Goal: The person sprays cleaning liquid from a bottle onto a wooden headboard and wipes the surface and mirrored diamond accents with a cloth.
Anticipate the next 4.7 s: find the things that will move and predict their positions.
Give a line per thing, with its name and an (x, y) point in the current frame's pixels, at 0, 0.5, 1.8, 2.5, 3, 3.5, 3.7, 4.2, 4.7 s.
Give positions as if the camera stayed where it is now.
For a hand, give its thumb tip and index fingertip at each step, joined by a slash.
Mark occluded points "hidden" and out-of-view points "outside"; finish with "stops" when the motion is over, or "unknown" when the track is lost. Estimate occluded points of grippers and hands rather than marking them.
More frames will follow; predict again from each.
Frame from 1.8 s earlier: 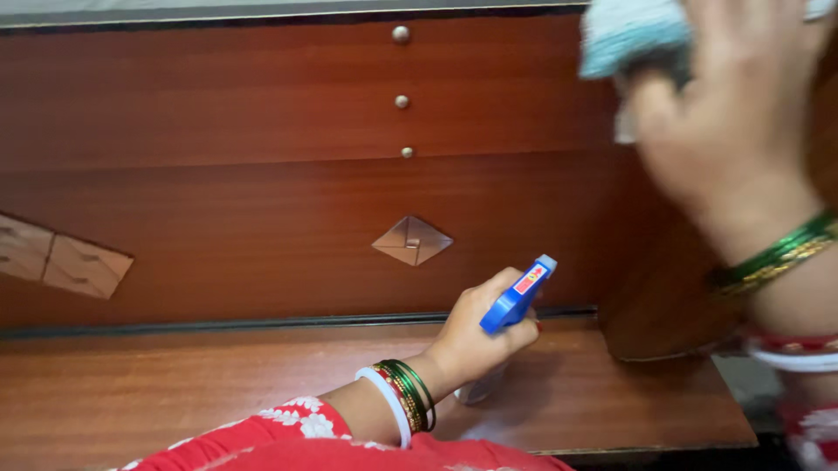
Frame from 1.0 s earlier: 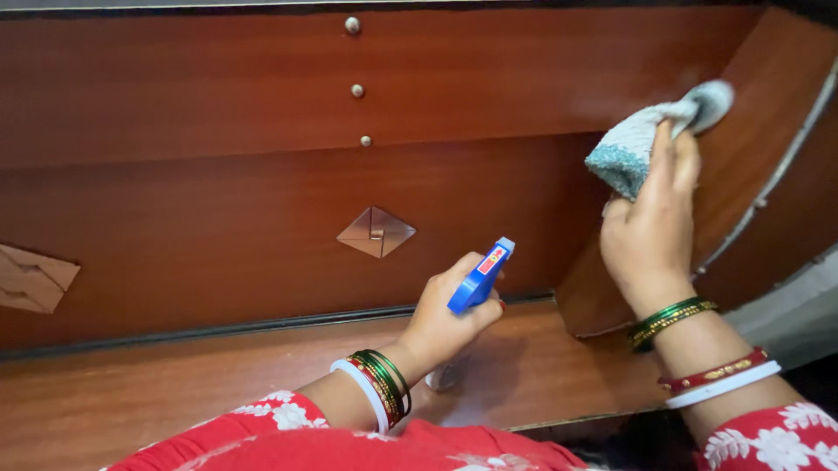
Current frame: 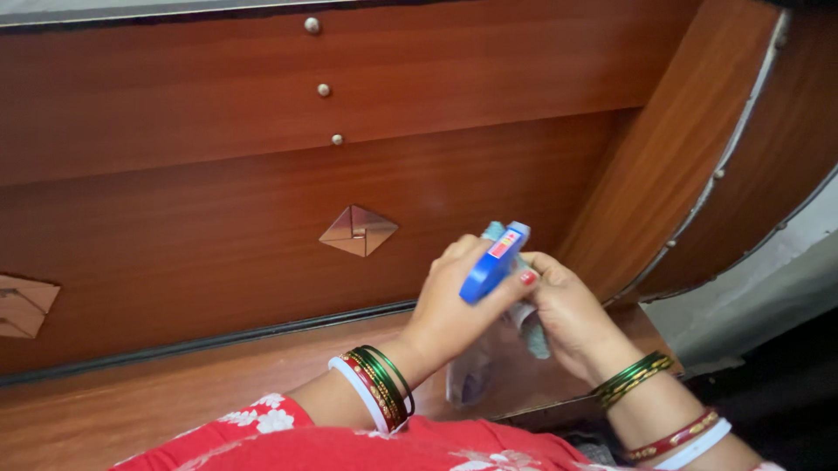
clear spray bottle with blue nozzle: (486, 277) (507, 289) (569, 299) (626, 312) (641, 302) (653, 302) (649, 305) (646, 305) (629, 304)
light blue and white cloth: (521, 304) (485, 251) (399, 251) (550, 196) (503, 213) (608, 118) (612, 134) (540, 235) (492, 207)
left hand: (528, 281)/(511, 257) (543, 290)/(496, 249) (392, 225)/(379, 224) (556, 243)/(574, 227) (497, 257)/(527, 223) (589, 180)/(648, 119) (602, 190)/(648, 145) (541, 273)/(556, 256) (502, 279)/(511, 214)
right hand: (511, 277)/(501, 268) (489, 309)/(502, 278) (530, 312)/(526, 286) (587, 313)/(599, 284) (597, 308)/(608, 281) (611, 307)/(622, 278) (607, 309)/(620, 279) (602, 307)/(614, 276) (588, 311)/(598, 280)

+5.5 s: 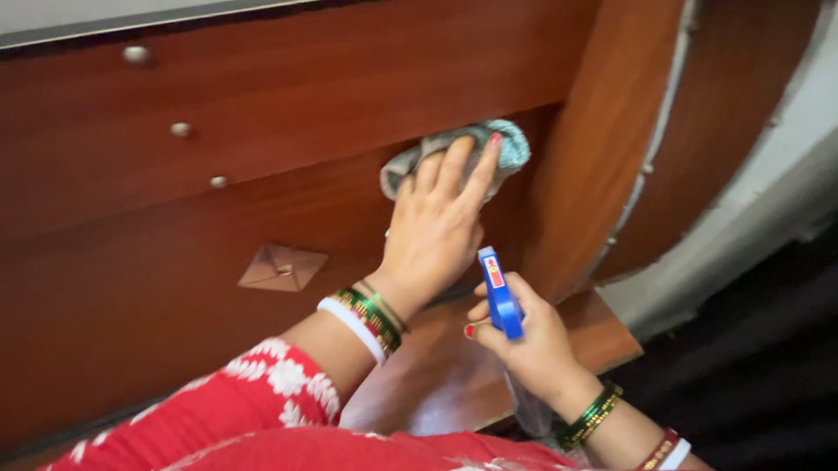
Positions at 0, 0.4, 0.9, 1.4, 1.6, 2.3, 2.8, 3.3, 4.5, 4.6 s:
clear spray bottle with blue nozzle: (505, 314) (572, 302) (576, 309) (574, 306) (538, 308) (479, 323) (489, 323) (515, 321) (520, 323) (522, 323)
light blue and white cloth: (456, 149) (501, 135) (461, 251) (383, 298) (298, 342) (303, 278) (368, 187) (465, 158) (489, 152) (487, 147)
left hand: (467, 218)/(493, 139) (506, 201)/(539, 132) (470, 287)/(478, 266) (398, 330)/(408, 300) (339, 376)/(327, 345) (268, 262)/(271, 257) (416, 194)/(391, 180) (510, 174)/(485, 138) (530, 193)/(506, 129) (535, 192)/(512, 127)
right hand: (473, 329)/(483, 294) (529, 306)/(539, 276) (538, 311)/(547, 278) (537, 312)/(544, 279) (507, 316)/(513, 284) (451, 339)/(458, 304) (459, 336)/(469, 302) (479, 329)/(492, 297) (484, 332)/(496, 299) (486, 332)/(500, 298)

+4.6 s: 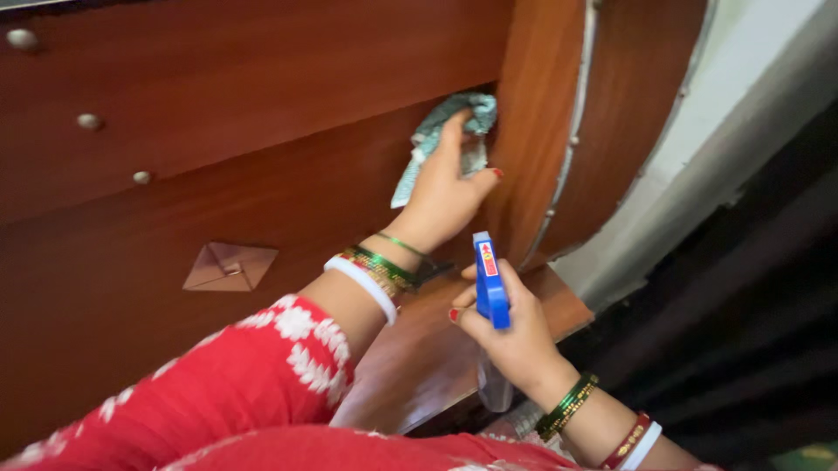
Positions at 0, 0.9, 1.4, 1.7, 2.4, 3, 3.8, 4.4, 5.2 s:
clear spray bottle with blue nozzle: (492, 301) (473, 305) (503, 301) (501, 300) (502, 297) (527, 286) (508, 291) (523, 287) (512, 311)
light blue and white cloth: (448, 131) (324, 224) (447, 189) (405, 212) (388, 246) (454, 226) (331, 305) (444, 255) (353, 312)
left hand: (497, 173)/(471, 110) (331, 235)/(333, 212) (460, 192)/(463, 179) (418, 218)/(422, 204) (387, 248)/(395, 240) (463, 225)/(467, 216) (328, 302)/(336, 295) (458, 244)/(464, 250) (360, 290)/(371, 296)
right hand: (458, 313)/(470, 280) (444, 317)/(447, 279) (471, 311)/(477, 270) (469, 312)/(475, 276) (471, 308)/(473, 269) (493, 297)/(498, 257) (480, 303)/(482, 264) (490, 297)/(493, 256) (487, 334)/(481, 299)

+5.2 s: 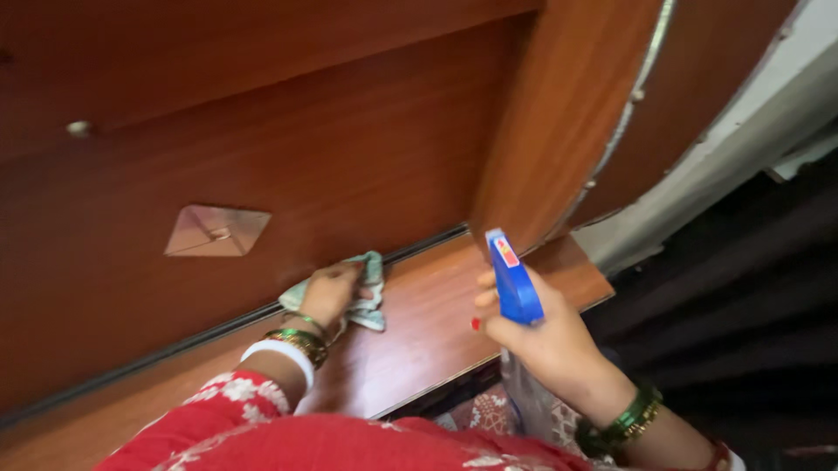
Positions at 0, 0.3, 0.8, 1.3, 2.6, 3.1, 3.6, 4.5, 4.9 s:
clear spray bottle with blue nozzle: (519, 300) (461, 352) (461, 369) (510, 349) (284, 335) (150, 408) (211, 423) (231, 418) (226, 416)
light blue and white cloth: (351, 285) (224, 348) (202, 374) (418, 305) (312, 431) (327, 351) (372, 322) (363, 380) (451, 267)
left hand: (359, 263)/(371, 268) (223, 324)/(238, 323) (209, 361)/(219, 361) (435, 297)/(442, 297) (311, 395)/(226, 285) (205, 411)/(170, 370) (233, 435)/(228, 407) (259, 429)/(254, 409) (250, 422)/(253, 401)
right hand: (488, 323)/(485, 284) (446, 385)/(448, 376) (446, 405)/(451, 393) (491, 380)/(490, 357) (229, 383)/(230, 311) (342, 396)/(320, 347) (447, 301)/(440, 288) (394, 394)/(358, 382) (448, 307)/(455, 268)

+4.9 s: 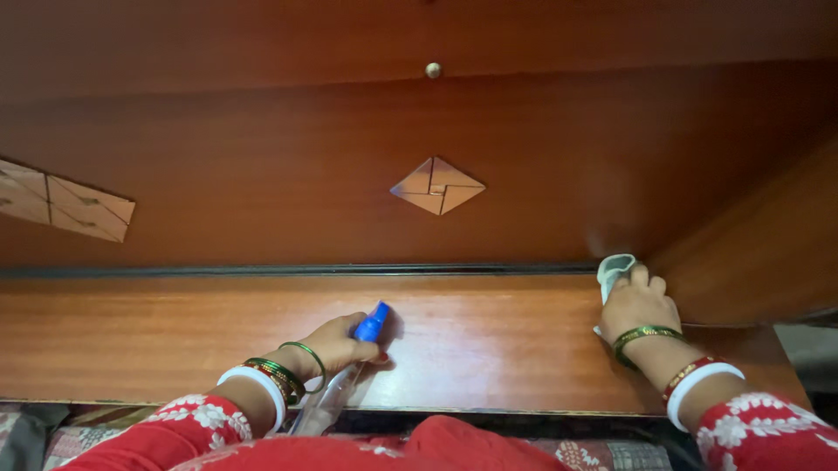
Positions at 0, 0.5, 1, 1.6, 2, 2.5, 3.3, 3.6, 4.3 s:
clear spray bottle with blue nozzle: (363, 339) (357, 339) (359, 338) (369, 340) (360, 335) (349, 328) (341, 277) (363, 271) (343, 272)
light blue and white cloth: (615, 277) (607, 296) (594, 273) (434, 300) (580, 285) (587, 289) (598, 315) (726, 318) (659, 310)
left hand: (379, 353)/(385, 335) (373, 354)/(376, 340) (374, 357)/(376, 340) (385, 361)/(382, 341) (375, 356)/(379, 338) (368, 358)/(371, 331) (376, 289)/(368, 251) (397, 282)/(392, 244) (380, 282)/(374, 244)
right hand: (600, 323)/(624, 282) (589, 330)/(609, 308) (558, 314)/(572, 298) (420, 343)/(403, 313) (575, 330)/(574, 283) (555, 338)/(586, 291) (597, 342)/(601, 303) (702, 343)/(714, 323) (625, 350)/(660, 315)

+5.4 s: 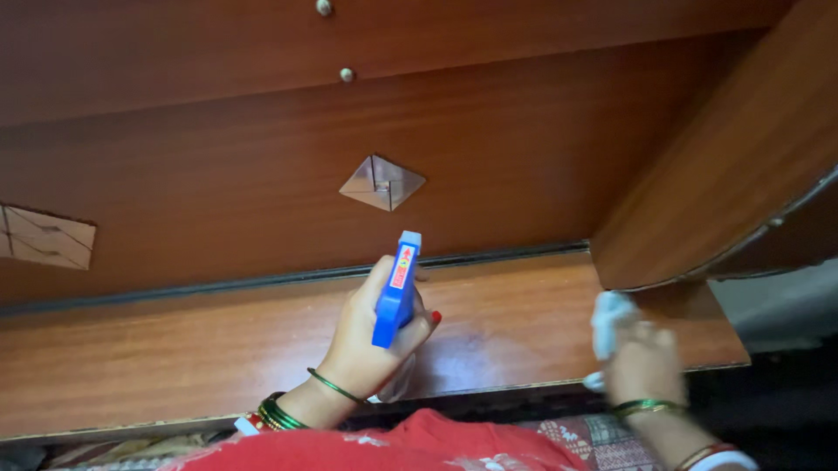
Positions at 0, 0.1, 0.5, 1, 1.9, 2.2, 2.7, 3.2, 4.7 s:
clear spray bottle with blue nozzle: (395, 311) (393, 305) (404, 317) (229, 333) (290, 320) (309, 302) (346, 286) (342, 295) (236, 321)
light blue and white cloth: (611, 328) (558, 334) (576, 255) (514, 281) (542, 306) (558, 334) (595, 250) (574, 267) (553, 287)
left hand: (433, 315)/(419, 283) (431, 312)/(416, 278) (439, 317)/(426, 282) (282, 310)/(253, 285) (327, 320)/(316, 285) (350, 301)/(334, 267) (384, 275)/(359, 254) (379, 285)/(352, 263) (277, 310)/(250, 287)
right hand: (622, 353)/(622, 328) (569, 365)/(559, 325) (572, 306)/(580, 266) (513, 299)/(525, 275) (531, 357)/(544, 313) (533, 375)/(536, 339) (574, 273)/(593, 250) (572, 287)/(581, 265) (537, 318)/(545, 302)

